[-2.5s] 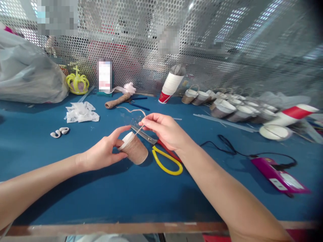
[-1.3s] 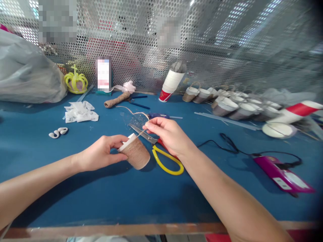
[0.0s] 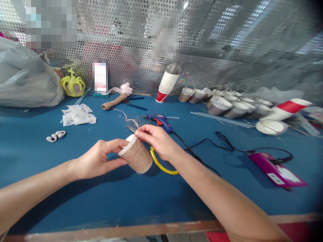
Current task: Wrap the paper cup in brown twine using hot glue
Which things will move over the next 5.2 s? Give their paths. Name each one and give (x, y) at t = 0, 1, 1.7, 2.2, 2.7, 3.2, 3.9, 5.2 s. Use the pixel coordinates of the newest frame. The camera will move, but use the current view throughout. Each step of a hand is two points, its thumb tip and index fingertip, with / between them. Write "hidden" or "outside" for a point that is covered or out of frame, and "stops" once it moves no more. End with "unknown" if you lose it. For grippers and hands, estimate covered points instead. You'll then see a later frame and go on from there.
twine-wrapped paper cup: (137, 155) (134, 146) (133, 144) (132, 144) (133, 147) stops
blue hot glue gun: (161, 121) (161, 121) (161, 121) (161, 121) (160, 119) (171, 126) (158, 155) (158, 155)
left hand: (127, 161)/(132, 148) (125, 153)/(129, 143) (126, 148)/(125, 145) (124, 148)/(121, 148) (124, 151)/(122, 152) (122, 153)/(120, 155) (123, 151)/(121, 152) (122, 153)/(121, 156)
right hand: (135, 132)/(136, 134) (136, 128)/(131, 137) (128, 155)/(130, 131) (129, 153)/(131, 131) (161, 125)/(161, 124) (162, 135)/(162, 138) (155, 160)/(155, 159) (155, 160)/(156, 159)

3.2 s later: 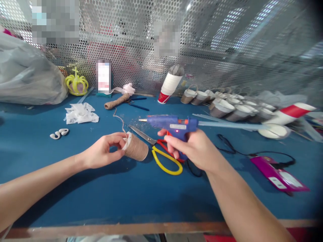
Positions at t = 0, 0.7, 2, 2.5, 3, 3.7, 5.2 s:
blue hot glue gun: (174, 126) (160, 154) (161, 154) (165, 148) (165, 148) (160, 158) (165, 145)
right hand: (165, 135)/(164, 138) (157, 160)/(156, 159) (157, 159)/(158, 159) (160, 155)/(160, 159) (162, 154)/(160, 159) (158, 162)/(158, 163) (162, 152)/(158, 156)

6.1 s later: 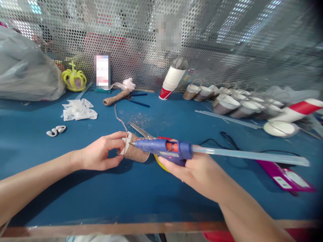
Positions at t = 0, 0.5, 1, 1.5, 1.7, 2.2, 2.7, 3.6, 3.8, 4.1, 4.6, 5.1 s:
blue hot glue gun: (167, 149) (167, 144) (168, 145) (167, 145) (167, 148) (165, 153) (164, 156) (170, 142) (176, 113) (168, 112) (162, 115) (162, 115)
right hand: (162, 156)/(158, 160) (161, 151)/(160, 156) (162, 153)/(159, 158) (163, 153)/(161, 157) (163, 154)/(161, 158) (162, 159)/(166, 167) (161, 162)/(164, 166) (161, 153)/(164, 160) (169, 120)/(172, 126) (164, 113)/(168, 120) (131, 112)/(133, 124) (132, 120)/(132, 122)

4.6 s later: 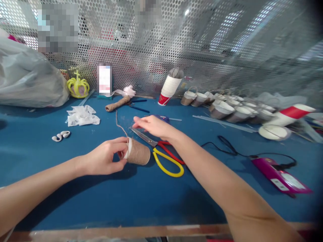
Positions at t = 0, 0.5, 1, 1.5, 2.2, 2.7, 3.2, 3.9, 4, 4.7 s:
twine-wrapped paper cup: (137, 152) (136, 151) (136, 152) (137, 153) (137, 153) (135, 147) (131, 147) (129, 148) (128, 149) (123, 141)
left hand: (124, 159)/(123, 161) (125, 156)/(124, 158) (125, 159)/(124, 160) (125, 161)/(123, 164) (124, 162)/(123, 164) (129, 156)/(129, 149) (128, 151)/(125, 153) (127, 147)/(123, 148) (126, 147)/(123, 148) (122, 143)/(121, 142)
right hand: (133, 118)/(134, 129) (135, 125)/(135, 128) (131, 127)/(133, 128) (128, 131)/(130, 133) (128, 135)/(130, 139) (135, 125)/(137, 131) (130, 132)/(131, 137) (132, 129)/(132, 133) (131, 130)/(133, 134) (127, 135)/(129, 128)

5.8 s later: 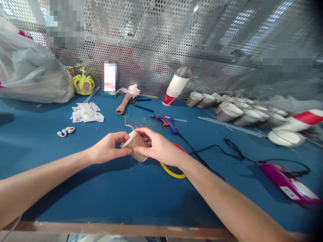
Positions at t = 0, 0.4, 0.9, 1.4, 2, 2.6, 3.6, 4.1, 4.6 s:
blue hot glue gun: (168, 121) (167, 120) (167, 119) (174, 124) (170, 142) (165, 150) stops
left hand: (133, 150)/(131, 148) (132, 148)/(130, 151) (132, 149)/(130, 151) (132, 147)/(130, 150) (130, 143)/(129, 145) (130, 143)/(130, 146) (131, 144)/(130, 147) stops
right hand: (134, 149)/(133, 130) (152, 126)/(153, 120) (168, 125)/(168, 126) (169, 140)/(166, 134) (160, 150)/(165, 160) (158, 155)/(158, 153) (158, 156)/(158, 158) stops

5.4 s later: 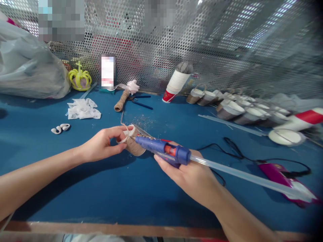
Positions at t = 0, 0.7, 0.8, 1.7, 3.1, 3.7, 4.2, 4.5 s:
blue hot glue gun: (165, 150) (163, 153) (160, 153) (170, 145) (169, 146) (170, 142) stops
right hand: (157, 156)/(156, 156) (155, 158)/(156, 160) (155, 159)/(157, 162) (161, 152)/(158, 154) (162, 155)/(155, 154) (162, 148)/(160, 155) (161, 151)/(166, 165) (162, 150)/(171, 166)

